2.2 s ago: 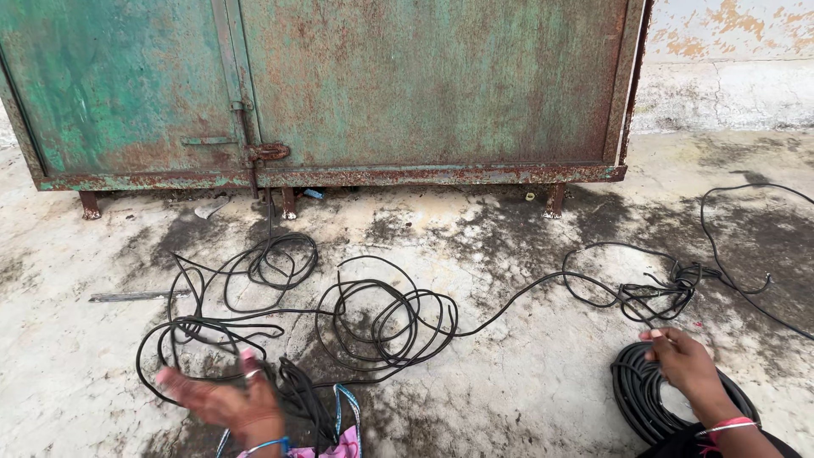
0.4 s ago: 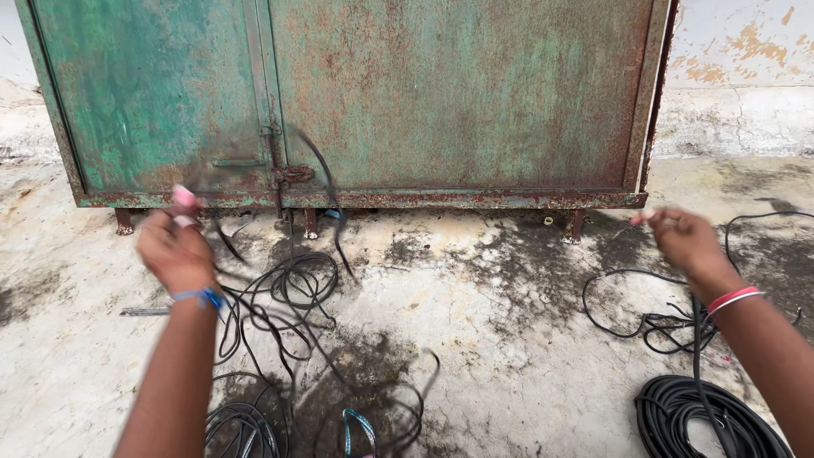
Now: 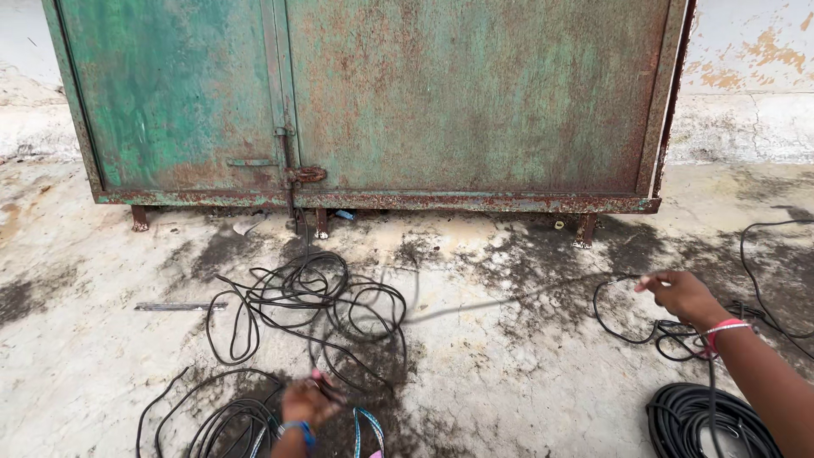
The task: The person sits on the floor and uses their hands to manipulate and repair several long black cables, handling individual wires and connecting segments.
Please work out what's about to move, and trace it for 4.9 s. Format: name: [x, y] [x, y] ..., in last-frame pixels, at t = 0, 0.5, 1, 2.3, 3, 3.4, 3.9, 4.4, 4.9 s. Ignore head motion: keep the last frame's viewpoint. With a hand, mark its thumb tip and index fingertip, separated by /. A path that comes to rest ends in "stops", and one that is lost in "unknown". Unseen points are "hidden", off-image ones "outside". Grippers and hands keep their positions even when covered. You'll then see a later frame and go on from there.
long thick black cable: [490, 303] [515, 336] [455, 215] [561, 315] [556, 343] [561, 332] [588, 409] [614, 411] [635, 432]
thin looped black cable: [286, 299] [286, 299] [311, 294] [313, 309] stops
left hand: [298, 369]/[311, 366] [312, 413]/[322, 405] [214, 272]/[227, 264] [545, 326]/[537, 299] [485, 343]/[508, 319] [478, 340]/[488, 312] [567, 426]/[576, 386] [546, 424]/[563, 393] [611, 450]/[612, 447]
right hand: [638, 279]/[634, 292] [666, 314]/[663, 324] [669, 255]/[658, 264] [586, 342]/[576, 322] [617, 370]/[606, 348] [641, 357]/[623, 333] [609, 422]/[601, 395] [666, 423]/[664, 408] [659, 423]/[647, 403]

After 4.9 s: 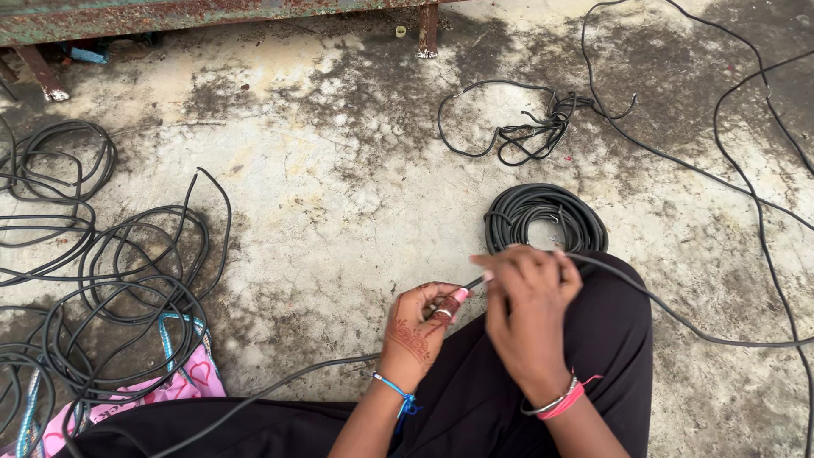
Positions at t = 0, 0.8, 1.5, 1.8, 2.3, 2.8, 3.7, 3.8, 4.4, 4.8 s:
long thick black cable: [473, 284] [426, 301] [424, 281] [414, 308] [421, 293] [419, 303] [406, 325] [407, 330] [427, 307] [411, 297]
left hand: [455, 302]/[457, 298] [412, 335]/[412, 310] [396, 312]/[404, 284] [380, 338]/[393, 306] [392, 333]/[407, 297] [392, 346]/[397, 305] [389, 336]/[388, 327] [388, 343]/[386, 329] [413, 318]/[409, 299] [392, 307]/[401, 294]
right hand: [490, 275]/[480, 258] [437, 305]/[431, 294] [437, 290]/[425, 276] [442, 307]/[424, 297] [448, 303]/[432, 289] [446, 307]/[427, 291] [420, 338]/[413, 323] [421, 339]/[415, 327] [437, 316]/[435, 309] [431, 307]/[418, 294]

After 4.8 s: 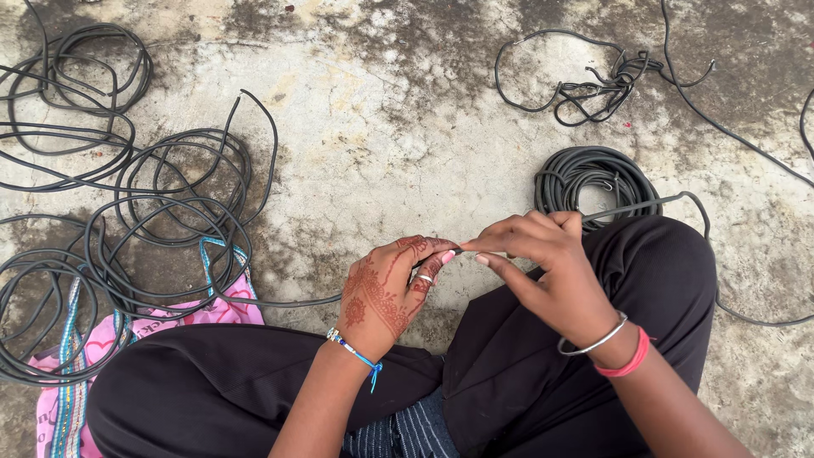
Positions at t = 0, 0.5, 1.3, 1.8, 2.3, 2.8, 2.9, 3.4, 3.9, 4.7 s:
long thick black cable: [463, 251] [463, 265] [464, 256] [470, 263] [454, 261] [435, 254] [432, 253] [429, 252] [441, 245] [453, 274]
left hand: [441, 259]/[449, 247] [443, 274]/[445, 263] [451, 265]/[441, 250] [453, 270]/[450, 264] [426, 276]/[415, 271] [412, 264]/[406, 257] [410, 264]/[405, 258] [405, 265]/[400, 256] [417, 262]/[413, 255] [443, 282]/[434, 271]
right hand: [485, 263]/[473, 248] [475, 275]/[486, 266] [469, 271]/[465, 253] [470, 274]/[475, 263] [490, 266]/[494, 255] [451, 262]/[473, 253] [450, 261]/[473, 256] [450, 258]/[434, 246] [454, 258]/[457, 236] [467, 284]/[462, 272]

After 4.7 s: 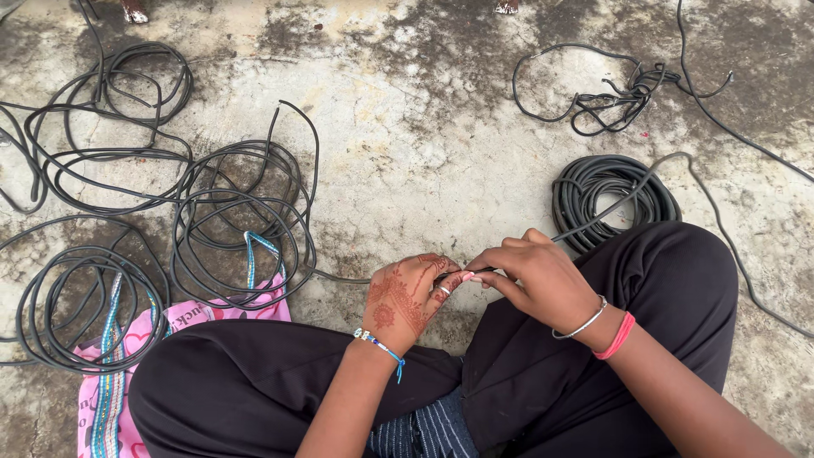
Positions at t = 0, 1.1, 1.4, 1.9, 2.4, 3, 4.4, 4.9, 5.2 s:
long thick black cable: [466, 272] [440, 295] [434, 273] [425, 286] [423, 288] [436, 291] [403, 284] [407, 276] [416, 261]
left hand: [456, 280]/[447, 271] [431, 305]/[421, 301] [405, 296]/[405, 271] [386, 301]/[398, 263] [418, 313]/[415, 283] [409, 297]/[418, 284] [399, 293]/[394, 270] [388, 297]/[368, 285] [374, 300]/[368, 285]
right hand: [479, 281]/[474, 270] [448, 304]/[454, 294] [459, 274]/[470, 270] [461, 294]/[448, 283] [442, 292]/[429, 285] [455, 300]/[460, 291] [424, 291]/[431, 279] [425, 282]/[439, 282] [437, 268]/[449, 271]

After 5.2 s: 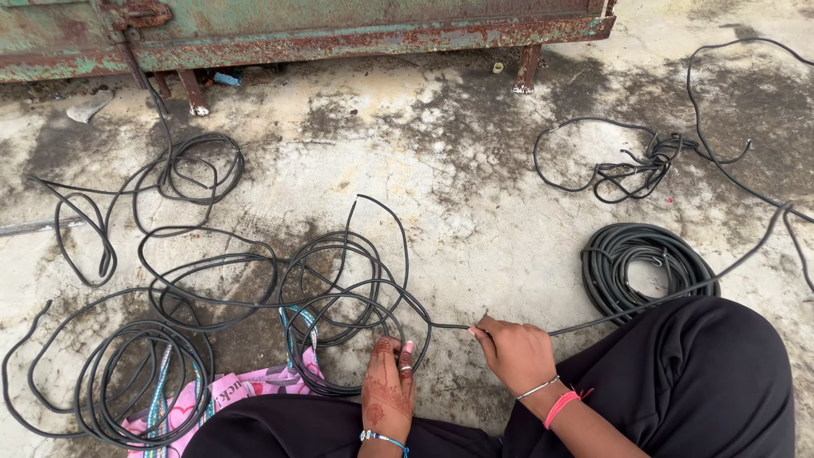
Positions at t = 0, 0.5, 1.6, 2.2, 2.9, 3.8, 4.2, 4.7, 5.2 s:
long thick black cable: [448, 326] [422, 329] [445, 330] [427, 337] [505, 324] [457, 240] [401, 250] [463, 247] [436, 257]
thin looped black cable: [210, 263] [210, 263] [234, 288] [273, 288] [319, 304] [310, 284] [320, 279] [330, 267] [315, 266]
left hand: [407, 366]/[401, 350] [410, 364]/[405, 360] [432, 319]/[426, 304] [275, 311]/[290, 319] [474, 352]/[476, 337] [250, 271]/[231, 270] [488, 296]/[483, 246] [424, 258]/[418, 249] [304, 288]/[289, 291]
right hand: [470, 334]/[482, 336] [417, 342]/[423, 317] [457, 333]/[466, 314] [520, 304]/[546, 304] [516, 344]/[510, 310] [536, 288]/[545, 283] [527, 293]/[535, 285] [530, 305]/[530, 291] [535, 315]/[530, 306]

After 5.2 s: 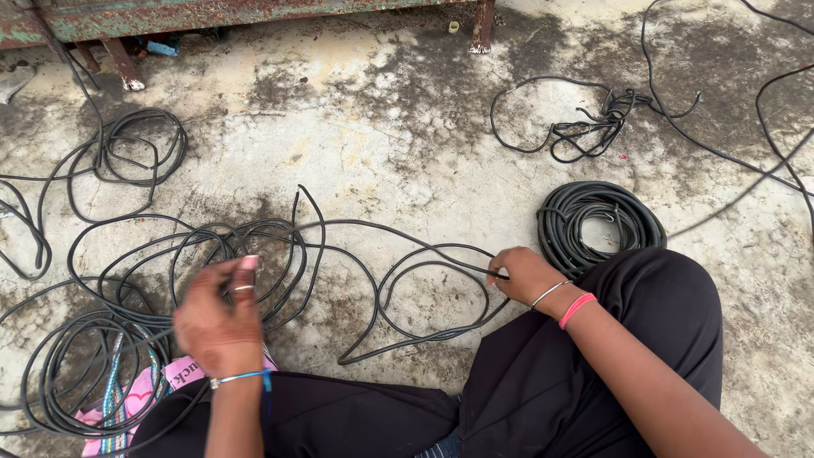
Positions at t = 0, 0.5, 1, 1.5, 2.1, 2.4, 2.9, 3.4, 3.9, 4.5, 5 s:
long thick black cable: [388, 229] [379, 219] [454, 261] [404, 237] [427, 301] [459, 266] [434, 249] [409, 243] [460, 250] [456, 237] [415, 242]
thin looped black cable: [232, 242] [220, 244] [245, 239] stops
small knotted black cable: [584, 129] [584, 129] [584, 129] [584, 129] [584, 129] [584, 129] [584, 129] [586, 133] [582, 135] [561, 150] [556, 154]
left hand: [248, 267]/[233, 270] [339, 274]/[300, 221] [435, 272]/[430, 254] [261, 273]/[259, 258] [130, 340]/[147, 309] [451, 294]/[439, 265] [366, 303]/[367, 288] [289, 313]/[286, 297] [453, 273]/[436, 238] [411, 278]/[407, 271] [328, 294]/[335, 283]
right hand: [491, 281]/[487, 272] [478, 262]/[476, 253] [464, 267]/[461, 254] [496, 231]/[496, 222] [488, 246]/[482, 237] [483, 254]/[478, 245] [507, 229]/[502, 219] [520, 220]/[515, 211] [501, 235]/[492, 226] [502, 231]/[500, 221] [504, 227]/[505, 211]

